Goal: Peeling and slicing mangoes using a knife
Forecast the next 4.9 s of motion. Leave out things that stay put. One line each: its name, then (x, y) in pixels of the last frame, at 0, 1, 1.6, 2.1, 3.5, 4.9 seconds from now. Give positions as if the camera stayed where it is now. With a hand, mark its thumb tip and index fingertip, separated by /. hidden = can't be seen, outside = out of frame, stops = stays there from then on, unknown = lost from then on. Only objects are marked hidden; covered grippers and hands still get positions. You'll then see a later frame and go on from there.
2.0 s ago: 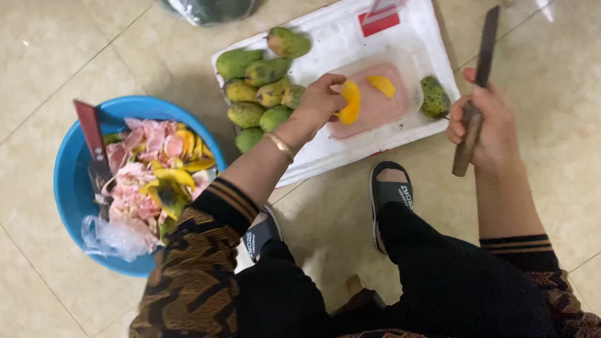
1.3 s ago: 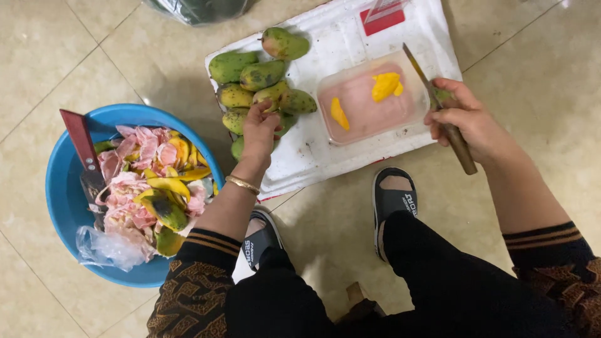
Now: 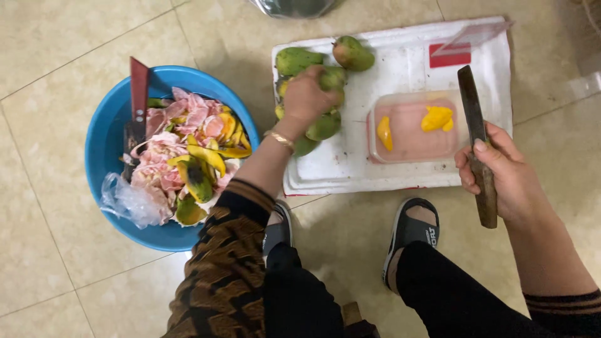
knife with wooden handle: (477, 146) (234, 200) (182, 193) (178, 186) (194, 187) (199, 184)
speckled whole mango: (329, 97) (126, 183) (161, 179) (154, 181) (147, 185) (147, 193)
left hand: (336, 93)/(323, 69) (140, 149)/(171, 136) (164, 153)/(194, 146) (158, 164)/(187, 158) (150, 157)/(188, 159) (159, 166)/(179, 162)
right hand: (476, 144)/(473, 123) (214, 191)/(195, 149) (190, 212)/(174, 159) (186, 206)/(173, 158) (195, 195)/(187, 174) (190, 199)/(185, 158)

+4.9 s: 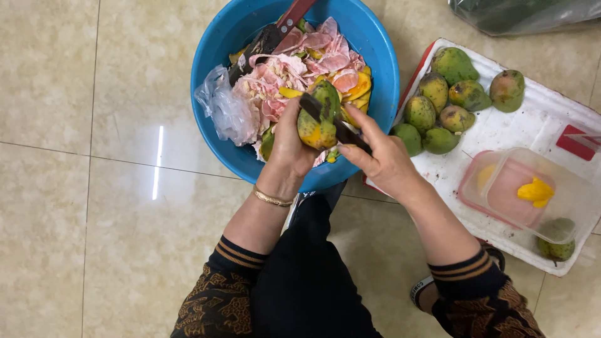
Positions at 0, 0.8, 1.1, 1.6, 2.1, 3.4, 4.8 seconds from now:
knife with wooden handle: (349, 135) (355, 111) (342, 142) (331, 146) (325, 159) (355, 128) (321, 146)
speckled whole mango: (318, 117) (315, 150) (290, 118) (280, 117) (285, 117) (294, 125) (301, 124)
left hand: (312, 93)/(324, 99) (313, 131)/(330, 129) (275, 99)/(304, 107) (264, 99)/(289, 106) (266, 92)/(294, 101) (284, 101)/(300, 104) (286, 106)/(307, 110)
right hand: (336, 144)/(345, 101) (349, 102)/(347, 109) (338, 119)/(331, 143) (333, 127)/(315, 152) (313, 173)/(319, 126) (347, 144)/(356, 109) (311, 156)/(320, 109)

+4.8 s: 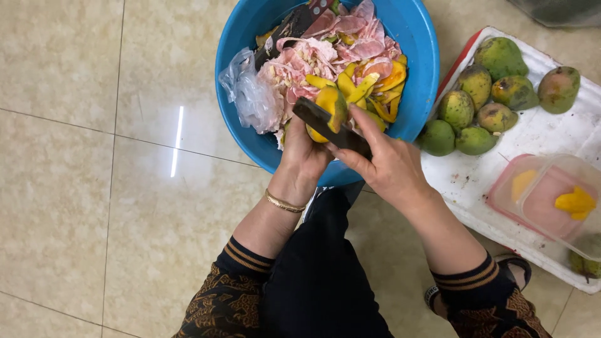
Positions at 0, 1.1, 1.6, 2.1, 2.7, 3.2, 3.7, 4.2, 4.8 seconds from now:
knife with wooden handle: (347, 139) (374, 136) (396, 165) (395, 153) (356, 157) (364, 156) (361, 149) (370, 126) (377, 143)
speckled whole mango: (326, 114) (329, 137) (327, 137) (338, 167) (325, 113) (328, 120) (335, 126) (346, 140) (335, 136)
left hand: (313, 93)/(333, 99) (324, 110)/(344, 110) (325, 117)/(337, 111) (342, 154)/(358, 145) (313, 90)/(333, 97) (323, 95)/(339, 112) (331, 94)/(342, 114) (342, 118)/(351, 118) (331, 115)/(346, 113)
right hand: (336, 149)/(350, 99) (369, 153)/(372, 107) (386, 129)/(374, 105) (377, 110)/(372, 92) (347, 180)/(360, 116) (354, 170)/(360, 116) (353, 164)/(362, 114) (360, 136)/(370, 89) (376, 119)/(368, 125)

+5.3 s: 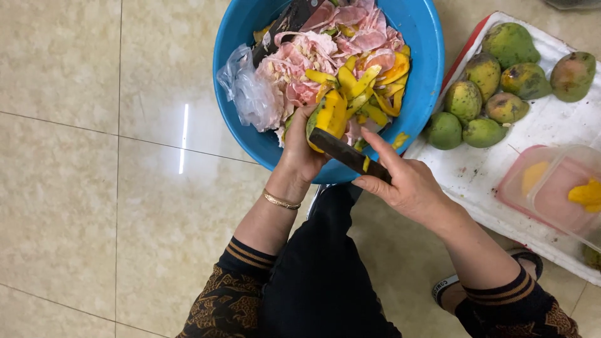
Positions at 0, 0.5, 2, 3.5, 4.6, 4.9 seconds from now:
knife with wooden handle: (362, 163) (366, 125) (390, 114) (355, 161) (353, 131) (363, 123)
speckled whole mango: (327, 120) (336, 136) (328, 119) (326, 120) (340, 131) (345, 136)
left hand: (321, 103)/(336, 111) (330, 111)/(345, 118) (314, 99)/(332, 104) (320, 94)/(335, 107) (337, 106)/(349, 106) (342, 111)/(353, 111)
right hand: (354, 181)/(365, 126) (356, 136)/(366, 93) (377, 139)/(387, 88) (355, 177)/(356, 127) (340, 146)/(352, 97) (351, 140)/(361, 95)

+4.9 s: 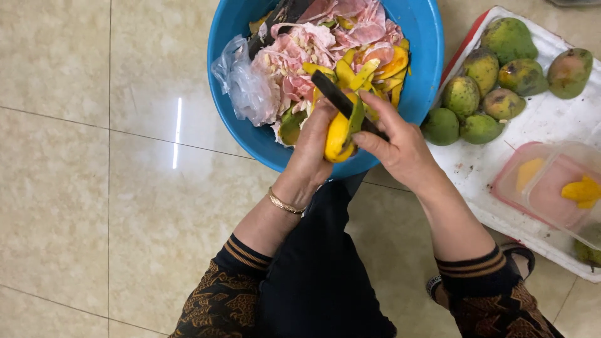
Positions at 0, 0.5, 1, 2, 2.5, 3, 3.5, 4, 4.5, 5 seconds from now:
knife with wooden handle: (360, 117) (359, 111) (367, 130) (345, 157) (347, 148) (357, 154) (357, 136) (362, 123) (365, 121) (369, 126)
speckled whole mango: (342, 131) (341, 134) (335, 136) (320, 117) (331, 122) (333, 122) (334, 125) (335, 128) (340, 127) (331, 125)
left hand: (338, 104)/(349, 105) (339, 109)/(343, 108) (329, 107)/(353, 114) (312, 91)/(326, 101) (328, 99)/(342, 105) (330, 100)/(341, 102) (334, 96)/(343, 95) (333, 100)/(337, 99) (346, 116)/(347, 97) (332, 121)/(333, 103)
right hand: (348, 134)/(358, 88) (362, 126)/(363, 88) (371, 107)/(353, 137) (343, 179)/(346, 129) (336, 164)/(343, 112) (350, 176)/(360, 115) (351, 155)/(366, 104) (356, 136)/(364, 96) (354, 138)/(375, 80) (358, 136)/(358, 94)

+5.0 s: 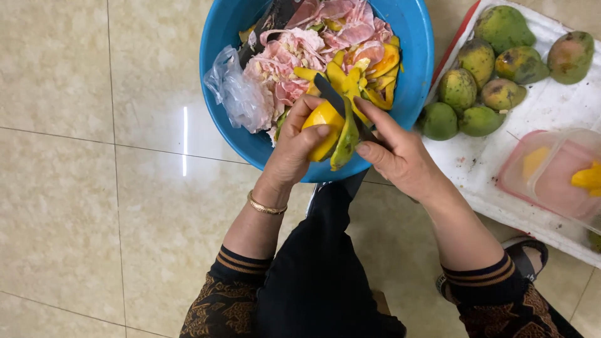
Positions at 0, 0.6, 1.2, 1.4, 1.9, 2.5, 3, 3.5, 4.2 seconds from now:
knife with wooden handle: (362, 129) (360, 133) (359, 155) (362, 141) (345, 159) (332, 135) (348, 131) (361, 121) (355, 154)
speckled whole mango: (324, 130) (321, 128) (312, 118) (308, 111) (314, 116) (321, 118) (322, 116) (330, 124) (313, 115)
left hand: (324, 126)/(325, 107) (332, 135)/(327, 108) (300, 108)/(314, 84) (287, 86)/(316, 79) (301, 90)/(320, 91) (302, 90)/(317, 94) (309, 97)/(320, 84) (320, 106)/(329, 85) (298, 94)/(323, 94)
right hand: (351, 140)/(348, 97) (354, 150)/(354, 101) (359, 124)/(356, 167) (365, 130)/(340, 124) (339, 179)/(341, 122) (321, 154)/(333, 95) (339, 151)/(350, 95) (360, 130)/(361, 91) (355, 173)/(353, 121)

